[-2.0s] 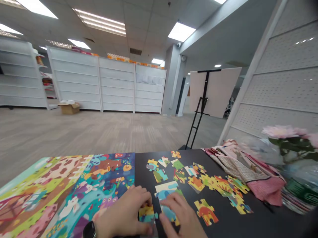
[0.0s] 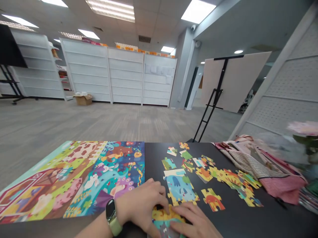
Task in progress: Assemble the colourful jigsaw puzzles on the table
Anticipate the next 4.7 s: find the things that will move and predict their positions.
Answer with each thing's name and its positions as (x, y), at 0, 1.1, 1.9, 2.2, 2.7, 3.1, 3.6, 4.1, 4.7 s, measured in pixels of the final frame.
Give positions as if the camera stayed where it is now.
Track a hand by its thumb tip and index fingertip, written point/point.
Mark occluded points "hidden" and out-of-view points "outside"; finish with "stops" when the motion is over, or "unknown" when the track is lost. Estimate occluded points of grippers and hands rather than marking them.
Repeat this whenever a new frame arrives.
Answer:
blue elephant puzzle section: (180, 187) (193, 186) (201, 181) stops
teal hippo body puzzle piece: (160, 225) (159, 201) (158, 193) (156, 196) (169, 204) stops
grey hippo head puzzle piece: (175, 221) (177, 198) stops
orange leopard head puzzle piece: (184, 145) (184, 145) (184, 145) (182, 142) (167, 174) (161, 183) (161, 187) stops
yellow leopard body puzzle piece: (208, 161) (208, 161) (208, 161) (208, 161) (208, 161) (208, 161) (208, 161) (208, 161) (199, 151)
left hand: outside/(169, 217) (164, 221)/(170, 196) (158, 208)/(168, 187) (159, 202)/(164, 174) (161, 194)/(157, 184) (157, 190)/(166, 173) (160, 189)/(162, 184) (160, 188)/(161, 187) (160, 189)/(163, 179)
right hand: (183, 224)/(171, 214) (197, 201)/(191, 196) (190, 148)/(187, 145) (178, 140)/(179, 138) (167, 165)/(171, 165) (161, 177)/(161, 176) (160, 184)/(161, 179) (194, 155)/(186, 149) (195, 152)/(195, 148)

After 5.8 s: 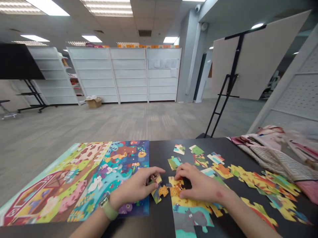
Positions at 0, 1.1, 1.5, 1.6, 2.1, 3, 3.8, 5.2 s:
orange lion back puzzle piece: (223, 171) (223, 171) (223, 171) (223, 171) (223, 171) (243, 179) outside outside
left hand: (158, 185)/(165, 174) (160, 194)/(164, 191) (162, 195)/(164, 191) (163, 194)/(164, 190) (163, 194)/(162, 193) (161, 187)/(161, 195) (163, 186)/(160, 195) (163, 187)/(160, 194)
right hand: (182, 198)/(177, 184) (175, 204)/(171, 186) (172, 200)/(170, 185) (171, 199)/(169, 184) (179, 175)/(176, 174) (246, 179)/(244, 175) (298, 237)/(280, 220) (283, 227)/(275, 226)

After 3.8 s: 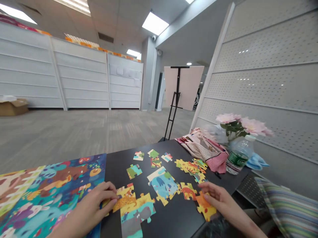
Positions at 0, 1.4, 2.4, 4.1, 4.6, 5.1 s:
orange lion back puzzle piece: (206, 206) (199, 199) (181, 212) (181, 212) (181, 212) (180, 215)
yellow lion legs puzzle piece: (199, 177) (199, 177) (199, 177) (200, 202) stops
yellow and grey-blue puzzle piece: (203, 181) (203, 181) (203, 181) (203, 181) (210, 176) (213, 177)
right hand: (201, 193)/(196, 187) (197, 191)/(195, 193) (185, 190)/(184, 180) (206, 210)/(195, 201) (214, 183)/(209, 179) (188, 225)/(182, 211)

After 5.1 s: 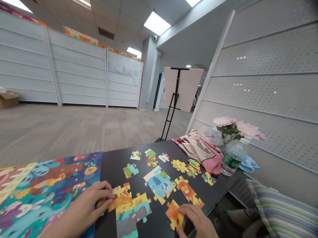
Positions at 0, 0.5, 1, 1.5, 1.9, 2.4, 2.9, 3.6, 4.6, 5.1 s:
orange lion back puzzle piece: (175, 215) (201, 192) (198, 191) stops
yellow plant-print puzzle piece: (192, 171) (192, 171) (192, 171) (192, 171) (189, 169) (188, 173) (188, 174) (190, 161) (184, 177) (184, 178)
right hand: (183, 225)/(178, 211) (203, 198)/(201, 196) (200, 198)/(197, 197) (199, 171)/(196, 170) (192, 170)/(190, 165) (189, 170)/(188, 171) (190, 175)/(188, 173) (193, 165)/(190, 159) (187, 178)/(187, 178) (188, 175)/(188, 176)

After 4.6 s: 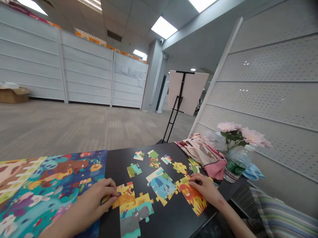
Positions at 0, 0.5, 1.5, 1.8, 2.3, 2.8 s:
yellow leopard body puzzle piece: (116, 198) (116, 199) (113, 198) (108, 201) stops
yellow plant-print puzzle piece: (187, 180) (187, 181) (171, 162) (127, 176) (124, 183) (121, 190)
left hand: (117, 195)/(114, 206) (117, 195)/(114, 205) (114, 196)/(116, 202) (117, 187)/(121, 170) (118, 182)/(122, 176) (115, 178)/(120, 169)
right hand: (190, 182)/(189, 182) (190, 179)/(190, 180) (171, 168)/(170, 156) (136, 182)/(130, 167) (142, 173)/(135, 161) (129, 182)/(127, 180)

